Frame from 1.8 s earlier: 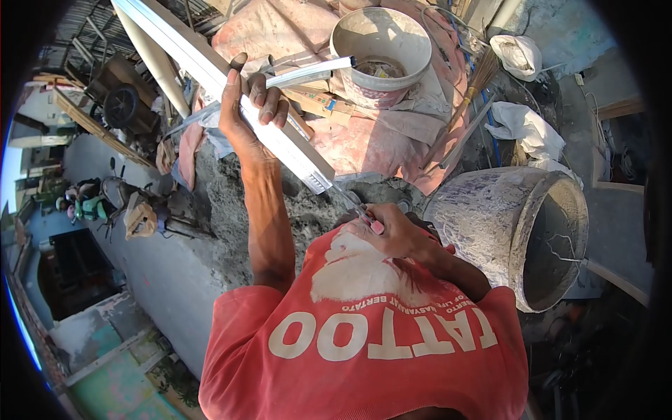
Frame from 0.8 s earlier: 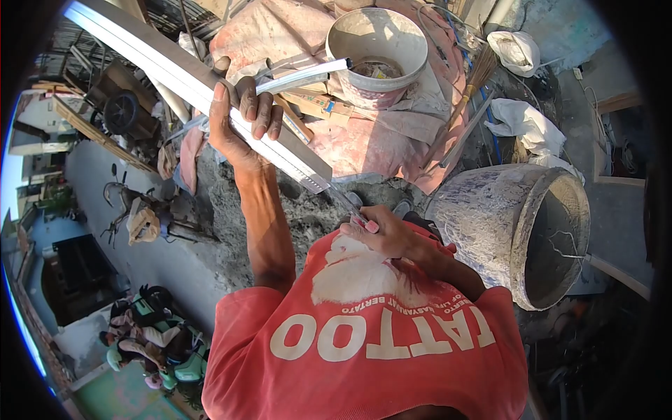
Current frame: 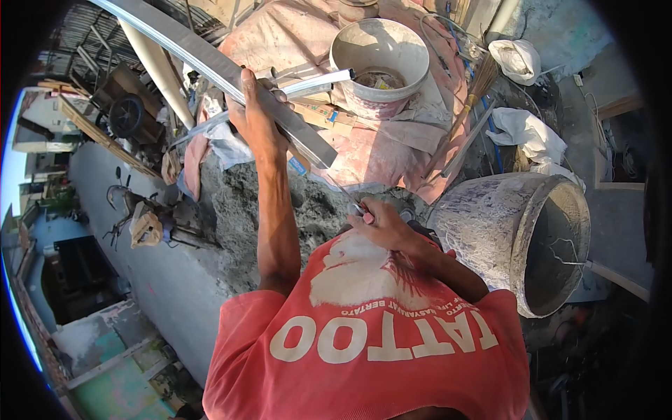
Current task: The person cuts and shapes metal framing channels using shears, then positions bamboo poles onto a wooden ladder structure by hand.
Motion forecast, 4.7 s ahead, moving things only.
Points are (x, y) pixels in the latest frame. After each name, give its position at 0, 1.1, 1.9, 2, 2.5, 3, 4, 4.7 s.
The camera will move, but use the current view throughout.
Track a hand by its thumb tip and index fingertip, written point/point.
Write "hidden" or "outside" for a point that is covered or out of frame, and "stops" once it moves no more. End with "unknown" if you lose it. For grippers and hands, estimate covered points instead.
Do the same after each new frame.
silver hollow metal channel: (218, 69) (240, 79) (238, 80) (238, 80) (236, 77) (233, 92) (221, 89) (217, 93)
left hand: (247, 71)/(252, 77) (230, 67)/(257, 50) (236, 69)/(259, 53) (238, 69)/(262, 53) (223, 74)/(244, 64) (219, 82)/(238, 69) (197, 90)/(228, 49) (200, 95)/(228, 56)
right hand: (351, 216)/(363, 215) (352, 214)/(370, 224) (346, 219)/(365, 230) (346, 218)/(365, 230) (351, 223)/(365, 227) (344, 233)/(358, 238) stops

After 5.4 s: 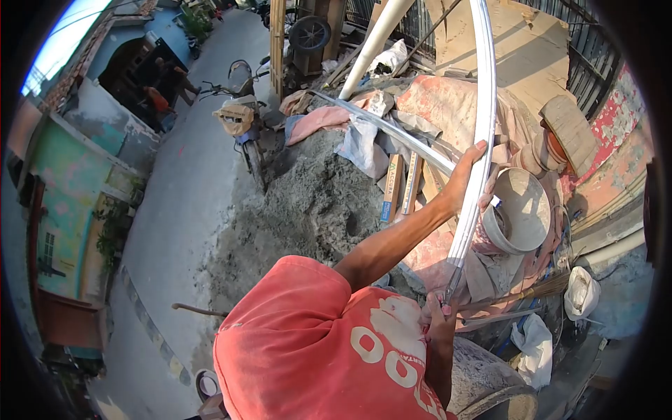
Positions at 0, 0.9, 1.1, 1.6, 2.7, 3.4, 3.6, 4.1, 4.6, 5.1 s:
silver hollow metal channel: (483, 136) (535, 227) (538, 262) (532, 302) (499, 301) (500, 305) (508, 309) (525, 310) stops
red-handled metal shears: (447, 297) (542, 263) (544, 278) (538, 312) (485, 314) (491, 314) (499, 321) (519, 325) (524, 325) (513, 323)
left hand: (480, 140)/(508, 151) (516, 263)/(525, 230) (513, 291)/(531, 257) (479, 320)/(504, 303) (442, 323)/(461, 326) (446, 321)/(453, 323) (447, 327)/(455, 327) (472, 310)/(472, 307) (463, 309)/(481, 310) (460, 316)/(477, 317)
right hand: (431, 294)/(434, 301) (547, 252)/(543, 240) (544, 260)/(538, 255) (544, 294)/(537, 297) (495, 296)/(486, 299) (504, 297)/(493, 301) (517, 301)/(505, 303) (534, 312)/(530, 304) (536, 308)/(528, 309) (527, 308)/(521, 308)

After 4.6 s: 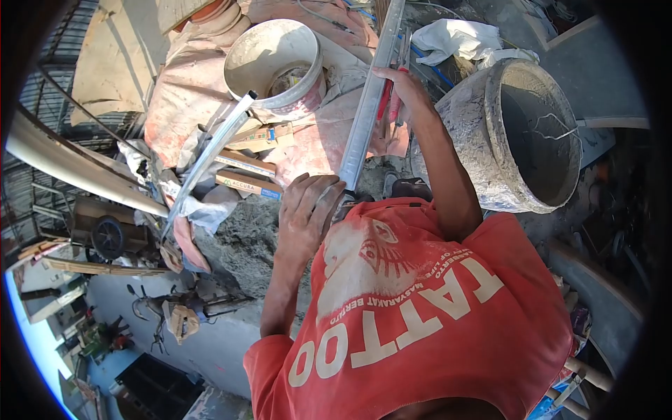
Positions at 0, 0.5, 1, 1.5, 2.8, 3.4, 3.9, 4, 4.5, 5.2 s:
silver hollow metal channel: (372, 94) (375, 94) (373, 93) (356, 114) (349, 86) (362, 98) (343, 97) (343, 88) (354, 112) (348, 106)
red-handled metal shears: (397, 84) (392, 97) (388, 98) (371, 101) (419, 130) (419, 138) (442, 114) (435, 108) (394, 131) (395, 130)
left hand: (338, 198)/(338, 181) (346, 201)/(350, 182) (338, 206)/(352, 188) (345, 213)/(352, 207) (394, 114)/(372, 71) (393, 124)/(378, 91) (379, 120)/(361, 85) (374, 111)/(349, 70) (373, 110)/(370, 98) (375, 110)/(356, 84)
right hand: (377, 66)/(378, 73) (374, 78)/(376, 82) (369, 82)/(371, 84) (353, 94)/(364, 88) (397, 149)/(390, 119) (398, 155)/(395, 146) (413, 126)/(413, 125) (407, 120)/(410, 117) (374, 147)/(390, 136) (374, 141)/(376, 130)

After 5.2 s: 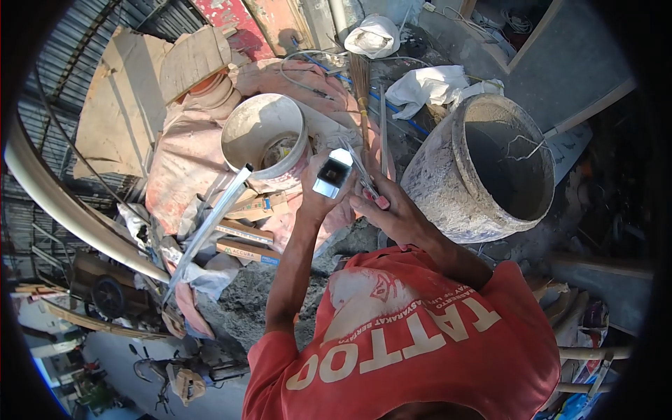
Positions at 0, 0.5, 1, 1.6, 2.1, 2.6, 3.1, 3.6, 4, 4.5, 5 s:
silver hollow metal channel: (333, 173) (319, 171) (323, 171) (339, 171) (332, 167) (335, 164) (341, 167) (286, 149) (311, 193) (317, 208) (311, 211)
red-handled metal shears: (371, 188) (392, 152) (378, 195) (380, 201) (390, 179) (371, 184) (374, 186) (396, 162) (370, 139) (362, 161) (386, 134)
left hand: (355, 173)/(337, 154) (347, 171)/(327, 147) (343, 167)/(325, 149) (353, 169)/(335, 151) (347, 185)/(331, 147) (361, 177)/(335, 148) (362, 169)/(339, 149) (303, 176)/(300, 132) (305, 160)/(329, 155) (319, 173)/(335, 171) (321, 179)/(337, 176)
right hand: (355, 199)/(356, 190) (381, 162)/(390, 161) (363, 213)/(364, 210) (366, 216)/(365, 214) (373, 193)/(382, 187) (357, 200)/(360, 192) (358, 199)/(358, 197) (378, 167)/(374, 165) (364, 150)/(356, 121) (361, 171)/(355, 148) (366, 152)/(368, 136)

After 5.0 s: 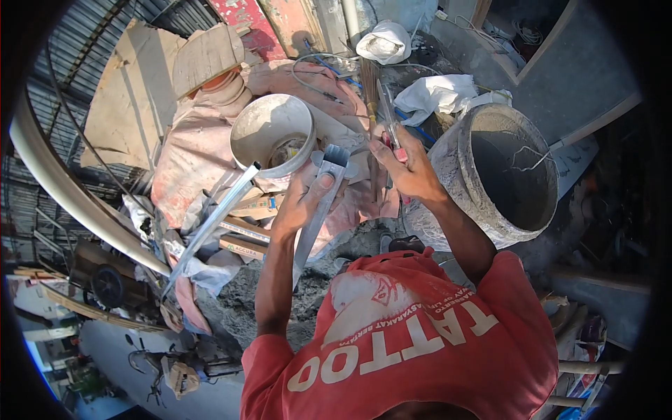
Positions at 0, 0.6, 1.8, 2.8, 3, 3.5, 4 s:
silver hollow metal channel: (317, 208) (289, 235) (290, 239) (322, 225) (323, 223) (327, 215) (303, 228)
red-handled metal shears: (394, 138) (378, 192) (384, 195) (364, 204) (366, 204) (390, 202) (399, 228)
left hand: (329, 177)/(344, 176) (353, 222)/(346, 187) (349, 230)/(341, 216) (338, 194)/(347, 192) (337, 196)/(346, 192) (341, 210)/(323, 184) (350, 232)/(359, 207)
right hand: (374, 154)/(376, 139) (392, 207)/(384, 181) (373, 209)/(378, 199) (361, 216)/(367, 197) (360, 215)/(367, 197) (380, 215)/(387, 206) (398, 242)/(404, 235)

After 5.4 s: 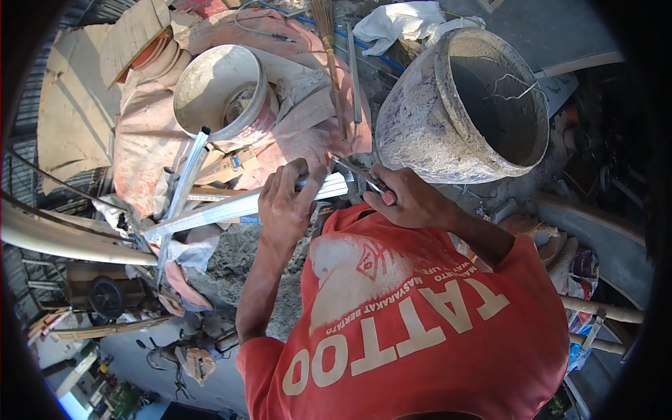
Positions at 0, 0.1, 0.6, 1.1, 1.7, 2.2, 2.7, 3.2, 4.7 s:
silver hollow metal channel: (252, 204) (251, 205) (250, 202) (292, 189) (296, 185) (277, 169) (252, 185) (207, 108) (578, 219)
red-handled metal shears: (373, 182) (372, 182) (372, 176) (356, 169) (349, 166) (376, 137) (361, 167) hidden (556, 256)
left hand: (309, 192)/(321, 167) (309, 194)/(319, 167) (310, 196)/(318, 169) (320, 172)/(291, 148) (323, 169)/(293, 145) (305, 151)/(268, 137) (132, 182)/(137, 171) (117, 60)/(129, 60) (375, 222)/(371, 212)
right hand: (370, 198)/(376, 185) (368, 198)/(376, 186) (362, 194)/(370, 188) (349, 181)/(354, 159) (339, 174)/(347, 153) (347, 143)/(355, 142) (352, 178)/(355, 152) (402, 193)/(407, 172) (552, 249)/(576, 248)

